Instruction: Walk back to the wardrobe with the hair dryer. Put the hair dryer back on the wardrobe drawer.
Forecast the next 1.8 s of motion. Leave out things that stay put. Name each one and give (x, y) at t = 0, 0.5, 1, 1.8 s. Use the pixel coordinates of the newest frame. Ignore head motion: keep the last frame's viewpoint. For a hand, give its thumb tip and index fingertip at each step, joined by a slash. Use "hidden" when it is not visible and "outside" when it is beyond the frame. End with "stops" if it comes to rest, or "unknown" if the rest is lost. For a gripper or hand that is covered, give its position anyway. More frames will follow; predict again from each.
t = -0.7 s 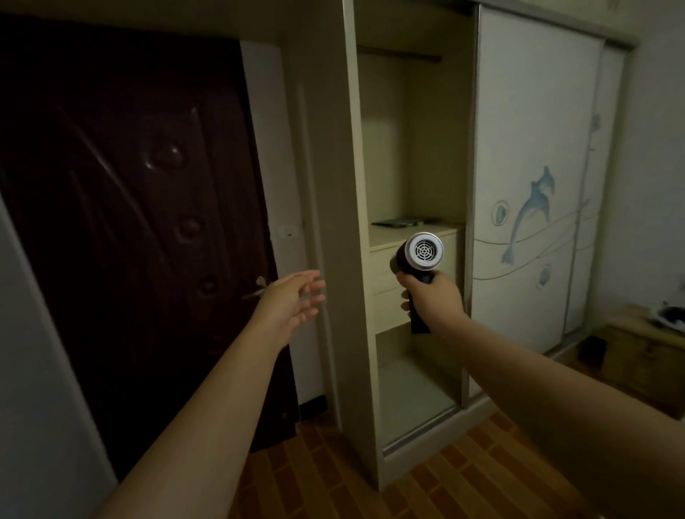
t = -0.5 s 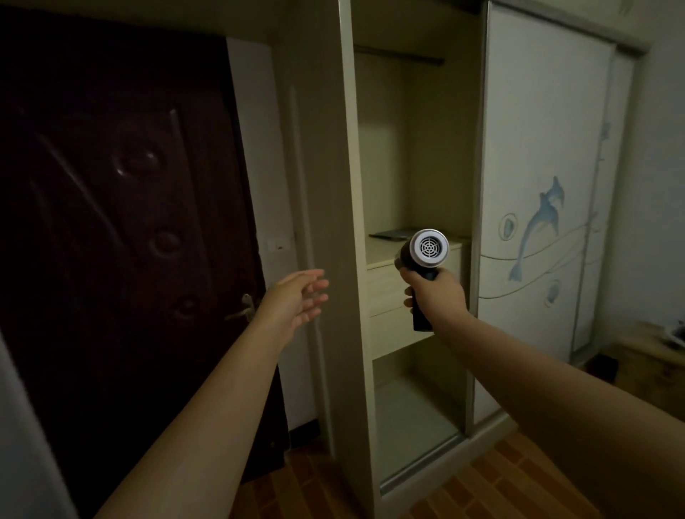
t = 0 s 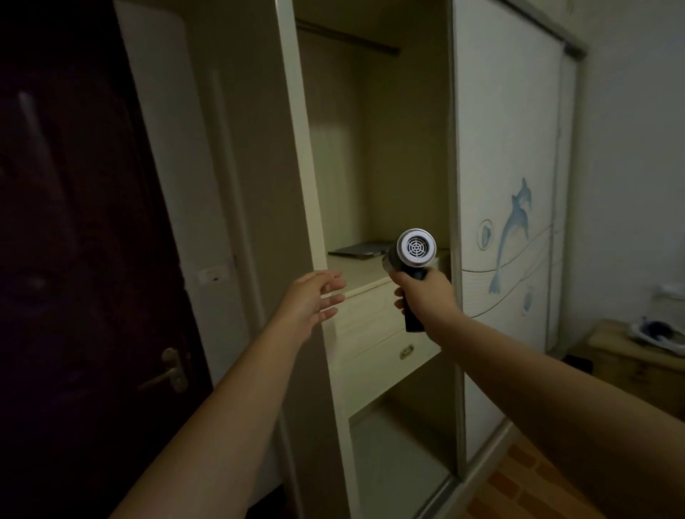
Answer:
black hair dryer with silver grille: (412, 264) (410, 245) (403, 238) (355, 260)
left hand: (333, 275)/(343, 273) (370, 245)/(377, 243) (369, 241)/(372, 240) (340, 247)/(340, 246)
right hand: (391, 275)/(397, 277) (396, 251)/(404, 252) (401, 243)/(403, 245) (359, 266)/(360, 265)

